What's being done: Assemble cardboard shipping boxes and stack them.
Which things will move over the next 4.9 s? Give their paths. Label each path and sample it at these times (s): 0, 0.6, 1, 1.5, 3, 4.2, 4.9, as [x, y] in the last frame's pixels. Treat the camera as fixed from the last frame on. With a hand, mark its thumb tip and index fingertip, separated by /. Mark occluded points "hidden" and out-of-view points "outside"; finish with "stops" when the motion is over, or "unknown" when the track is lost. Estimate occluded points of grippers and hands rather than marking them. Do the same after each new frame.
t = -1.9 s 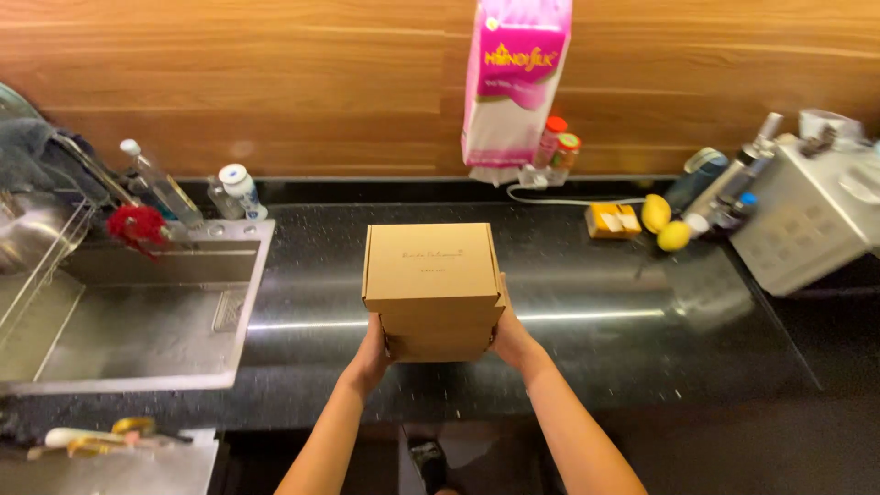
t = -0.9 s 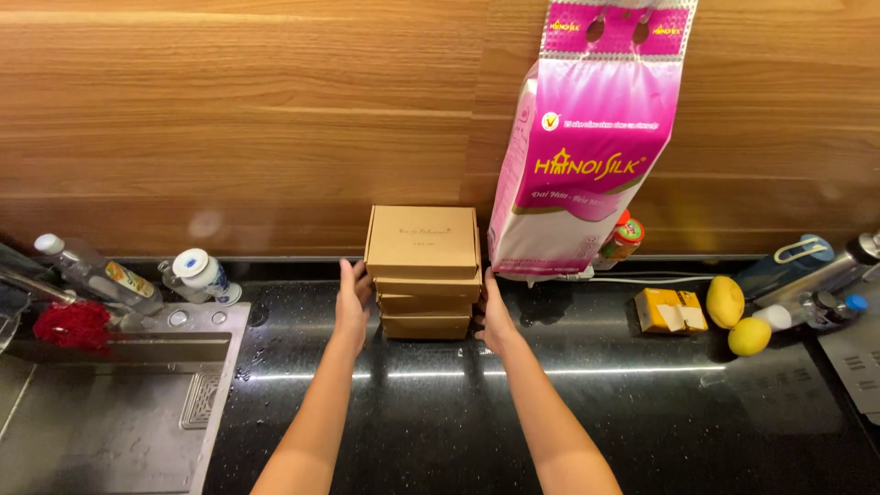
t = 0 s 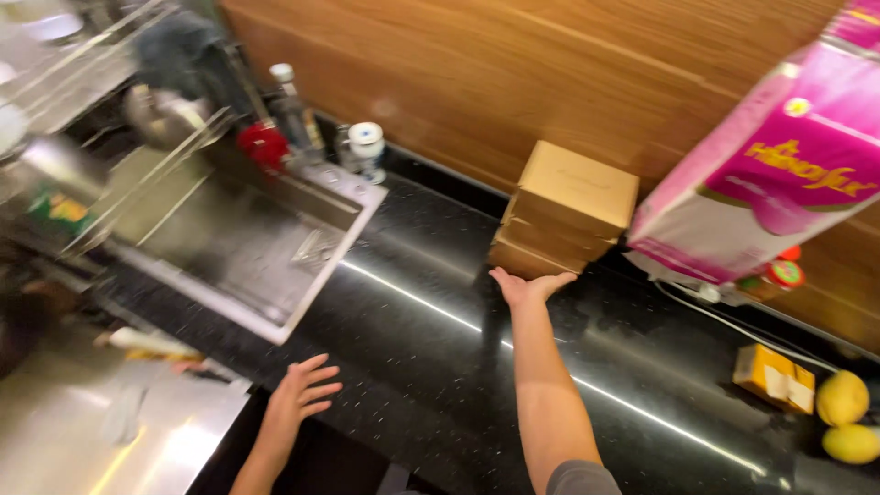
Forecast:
left hand: [293, 364]/[325, 356] outside outside outside unknown
right hand: [574, 273]/[521, 268] outside outside outside outside outside outside

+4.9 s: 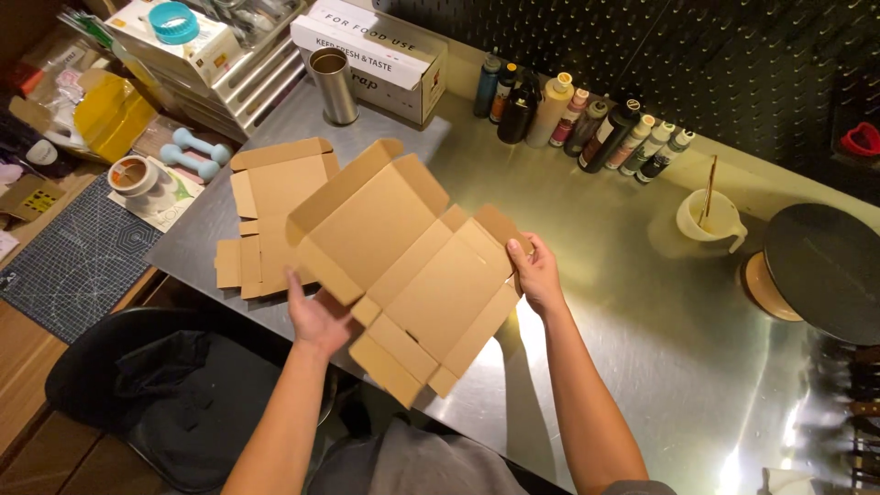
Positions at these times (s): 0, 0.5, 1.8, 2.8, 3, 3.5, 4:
brown cardboard mailer box blank: [406, 268] [403, 323] [413, 368] [419, 373] [402, 372] [406, 379] [442, 265]
left hand: [280, 270]/[345, 254] [342, 238]/[404, 235] [378, 262]/[403, 279] [389, 254]/[402, 283] [386, 272]/[404, 284] [399, 249]/[418, 278] [374, 298]/[408, 287]
right hand: [513, 240]/[509, 237] [486, 261]/[485, 265] [459, 302]/[459, 292] [464, 302]/[448, 311] [457, 307]/[440, 321] [445, 331]/[428, 322] [490, 278]/[481, 271]

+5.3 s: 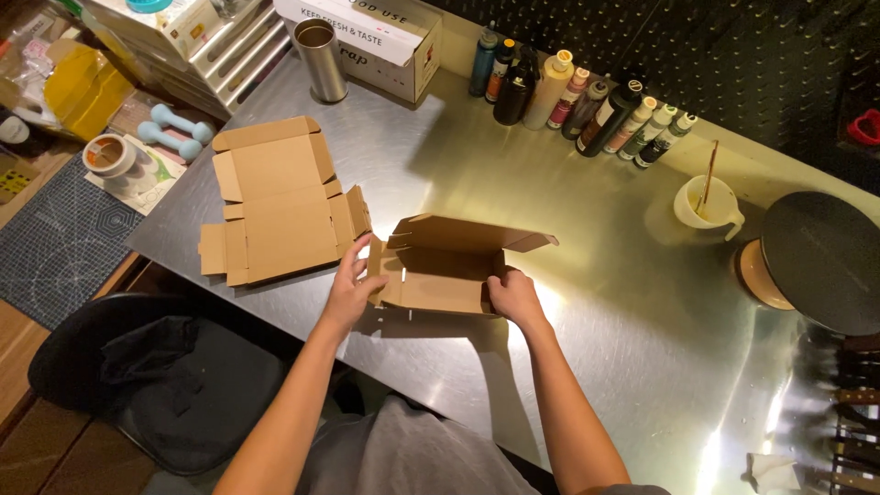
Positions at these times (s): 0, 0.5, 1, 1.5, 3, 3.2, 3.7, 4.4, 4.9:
brown cardboard mailer box blank: [447, 267] [448, 274] [456, 260] [455, 263] [450, 242] [444, 247] [452, 253] [451, 260] [444, 257]
left hand: [384, 276]/[371, 237] [384, 296]/[382, 241] [397, 277]/[386, 244] [397, 280]/[396, 263] [391, 273]/[391, 258] [397, 268]/[377, 226] [398, 261]/[390, 245] [372, 264]/[388, 252] [357, 250]/[385, 242]
right hand: [492, 277]/[501, 288] [493, 259]/[501, 244] [501, 241]/[494, 263] [498, 244]/[492, 266] [497, 240]/[500, 235] [490, 247]/[495, 240] [494, 260]/[498, 246] [493, 270]/[490, 261] [488, 269]/[484, 264]

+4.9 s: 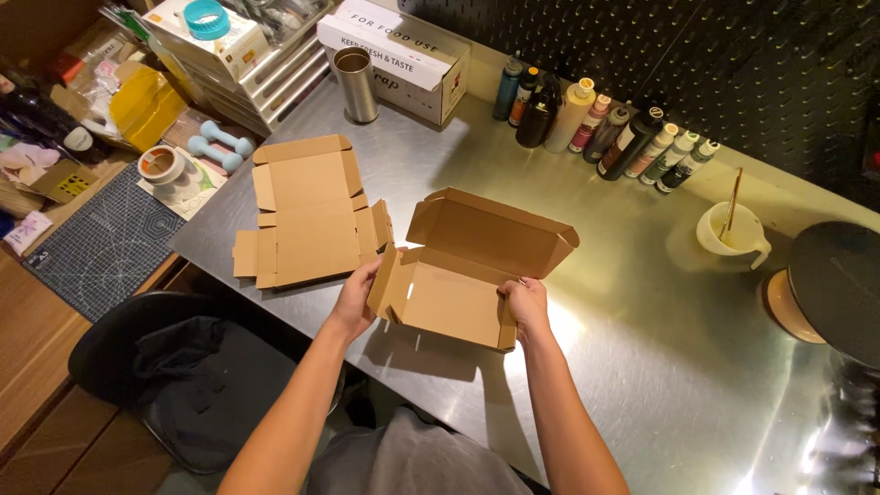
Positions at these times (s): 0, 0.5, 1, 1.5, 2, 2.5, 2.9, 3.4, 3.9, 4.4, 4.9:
brown cardboard mailer box blank: [461, 271] [462, 279] [456, 288] [458, 297] [447, 297] [442, 298] [452, 296] [452, 272] [451, 273] [453, 270] [456, 254]
left hand: [378, 259]/[405, 253] [400, 271]/[413, 267] [416, 284]/[408, 269] [424, 307]/[426, 290] [413, 302]/[399, 307] [399, 310]/[394, 300] [416, 305]/[403, 295] [405, 273]/[408, 261] [403, 270]/[400, 252] [407, 268]/[406, 258] [408, 266]/[393, 236]
right hand: [504, 285]/[500, 281] [498, 290]/[493, 287] [494, 291]/[488, 288] [498, 292]/[489, 280] [486, 301]/[488, 293] [482, 307]/[489, 298] [484, 304]/[496, 275] [501, 281]/[487, 265] [491, 288]/[488, 265] [493, 280]/[492, 264] [493, 270]/[498, 255]

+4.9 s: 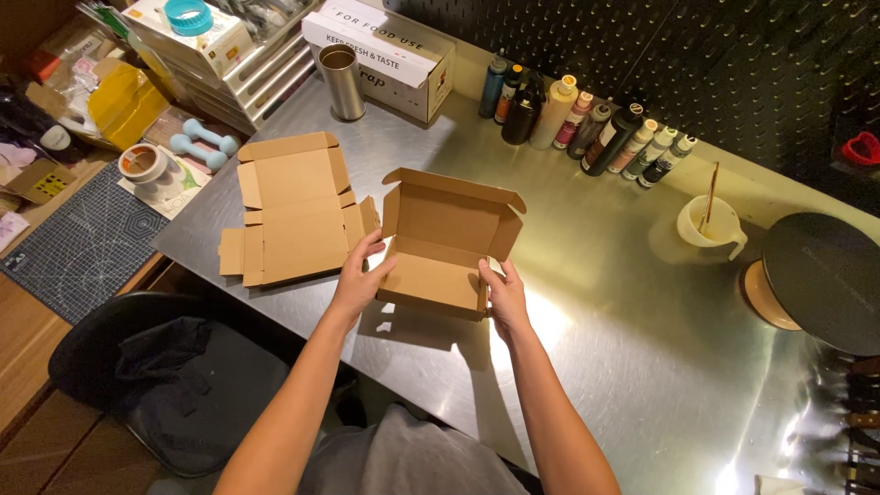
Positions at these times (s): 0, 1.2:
brown cardboard mailer box blank: [443, 247] [413, 263]
left hand: [395, 260]/[380, 230] [363, 258]/[362, 240]
right hand: [480, 262]/[485, 247] [469, 275]/[468, 257]

